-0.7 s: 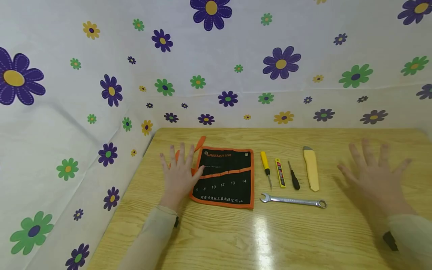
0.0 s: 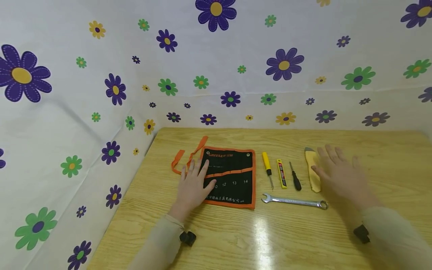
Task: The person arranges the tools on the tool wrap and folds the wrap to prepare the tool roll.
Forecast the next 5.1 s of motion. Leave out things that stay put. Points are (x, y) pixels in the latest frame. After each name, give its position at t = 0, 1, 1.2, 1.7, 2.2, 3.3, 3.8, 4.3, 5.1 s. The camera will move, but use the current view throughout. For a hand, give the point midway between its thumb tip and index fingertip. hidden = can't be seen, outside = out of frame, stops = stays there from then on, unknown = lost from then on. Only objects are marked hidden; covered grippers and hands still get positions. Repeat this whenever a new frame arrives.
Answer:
left hand: (213, 169) (225, 180) (225, 181) (225, 180) (221, 176) (211, 171) (213, 171) (215, 171) unknown
right hand: (314, 156) (251, 166) (251, 170) (251, 174) (249, 179) (240, 195) (234, 203) (231, 207) (237, 208)

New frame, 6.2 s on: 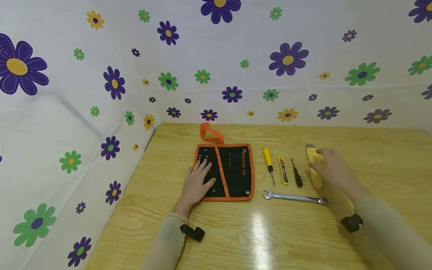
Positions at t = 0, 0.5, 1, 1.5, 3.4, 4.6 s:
pale yellow utility knife: (313, 167) (314, 167) (315, 168) (304, 168) (249, 185) (232, 187)
right hand: (311, 156) (308, 148) (307, 150) (300, 146) (263, 178) (245, 184)

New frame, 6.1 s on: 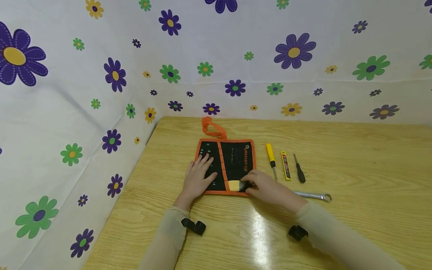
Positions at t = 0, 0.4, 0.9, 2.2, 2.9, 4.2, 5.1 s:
silver combination wrench: (304, 195) (304, 195) (304, 195) (296, 195) (287, 181) (260, 168) (252, 168)
right hand: (244, 185) (269, 188) (303, 189) (318, 196) (307, 173) (277, 159) (266, 161)

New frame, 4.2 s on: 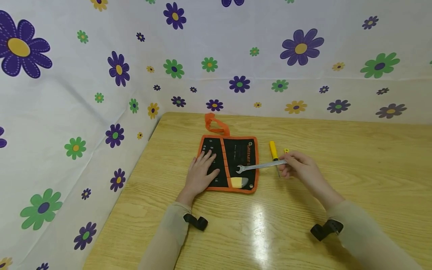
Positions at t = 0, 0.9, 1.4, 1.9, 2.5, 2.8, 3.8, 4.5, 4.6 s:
silver combination wrench: (265, 165) (256, 165) (254, 168) (245, 169) (241, 170) (241, 171) (236, 169) stops
right hand: (280, 157) (269, 158) (267, 161) (258, 165) (252, 169) (256, 170) (247, 168) (254, 167) (258, 163)

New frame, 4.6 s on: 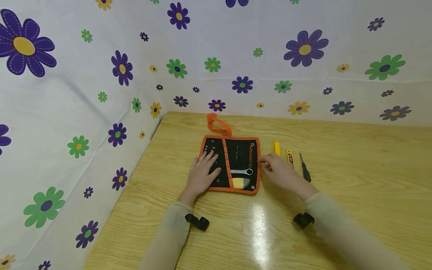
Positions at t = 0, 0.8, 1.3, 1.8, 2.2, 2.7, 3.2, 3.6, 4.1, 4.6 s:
yellow-handled screwdriver: (277, 149) (275, 156) (274, 152) (256, 162) (245, 162) (242, 162) (241, 162) stops
right hand: (260, 164) (274, 159) (274, 153) (258, 161) (251, 162) (251, 161) (248, 160) (238, 163) (254, 163) (258, 163)

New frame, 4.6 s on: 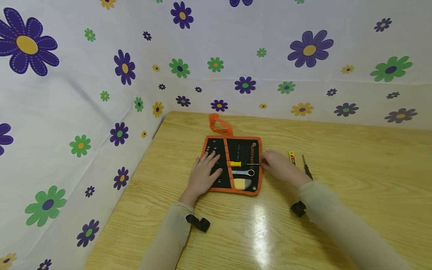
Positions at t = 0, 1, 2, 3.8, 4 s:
yellow spare blade case: (292, 158) (292, 158) (293, 166) (240, 155) (239, 155)
right hand: (260, 164) (248, 164) (289, 167) (248, 155) (246, 154)

